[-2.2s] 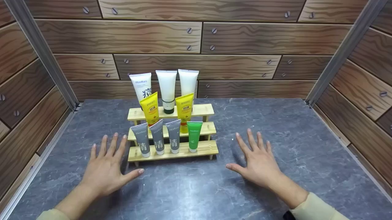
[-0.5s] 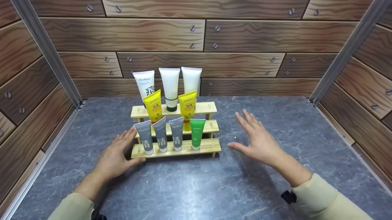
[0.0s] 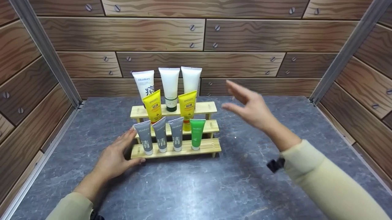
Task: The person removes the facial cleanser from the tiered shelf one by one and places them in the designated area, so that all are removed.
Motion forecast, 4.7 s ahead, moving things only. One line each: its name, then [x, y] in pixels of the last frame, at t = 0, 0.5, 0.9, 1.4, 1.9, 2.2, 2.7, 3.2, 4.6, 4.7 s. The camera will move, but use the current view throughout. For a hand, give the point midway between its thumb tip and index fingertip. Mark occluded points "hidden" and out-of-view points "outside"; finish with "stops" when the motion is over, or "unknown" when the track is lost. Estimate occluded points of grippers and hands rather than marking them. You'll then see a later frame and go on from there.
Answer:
white tube with dark green cap: [190, 86] [190, 86] [190, 86] [190, 86] [191, 86] [200, 82] [229, 76] [236, 91] [228, 126] [228, 127]
right hand: [229, 97] [213, 69] [202, 68] [197, 75] [197, 76] [207, 71] [238, 62] [244, 76] [233, 112] [232, 113]

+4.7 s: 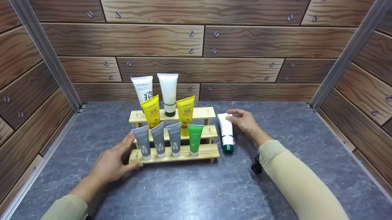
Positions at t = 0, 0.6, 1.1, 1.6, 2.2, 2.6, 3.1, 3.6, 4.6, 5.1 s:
right hand: [231, 118] [231, 121] [231, 123] [231, 123] [230, 125] [231, 126] [234, 127] [239, 122] [226, 86] [200, 74]

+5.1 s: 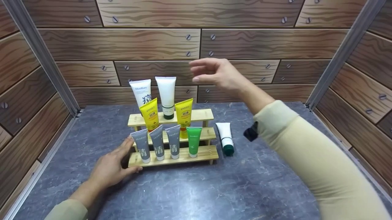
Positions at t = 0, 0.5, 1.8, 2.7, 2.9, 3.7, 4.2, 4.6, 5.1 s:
white tube with dark green cap: [167, 97] [167, 97] [167, 97] [197, 80] [209, 76] [240, 78] [247, 94] [248, 105] [246, 115]
right hand: [198, 77] [179, 80] [172, 91] [206, 73] [217, 68] [247, 67] [253, 82] [254, 93] [252, 102]

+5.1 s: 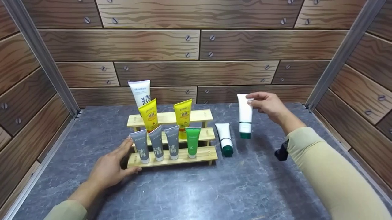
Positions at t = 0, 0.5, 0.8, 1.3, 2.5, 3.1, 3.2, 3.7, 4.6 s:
white tube with dark green cap: [246, 116] [244, 124] [244, 128] [242, 132] [240, 137] [239, 139] stops
right hand: [251, 103] [249, 112] [248, 116] [246, 121] [243, 125] [242, 128] [242, 128] [242, 127] [249, 125]

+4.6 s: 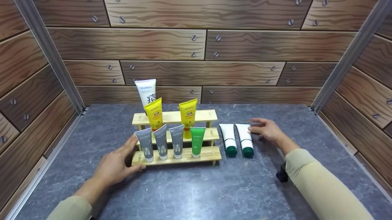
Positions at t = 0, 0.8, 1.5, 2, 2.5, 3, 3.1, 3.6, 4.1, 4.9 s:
white tube with blue band and lettering: [148, 99] [148, 99] [148, 99] [148, 99] [148, 99] [148, 99] [148, 99] [150, 98] [156, 95] [191, 74]
right hand: [253, 126] [251, 101] [200, 75] [165, 74] [152, 86] [153, 95] [153, 96] [156, 95] [162, 91] [200, 69]

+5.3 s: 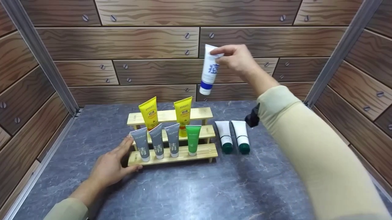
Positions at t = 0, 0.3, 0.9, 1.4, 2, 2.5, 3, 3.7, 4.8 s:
white tube with blue band and lettering: [210, 70] [224, 73] [242, 81] [248, 90] [254, 101] [258, 110] [263, 120] [263, 129] [258, 134]
right hand: [219, 63] [232, 65] [249, 71] [254, 79] [260, 90] [264, 99] [267, 108] [266, 118] [261, 122]

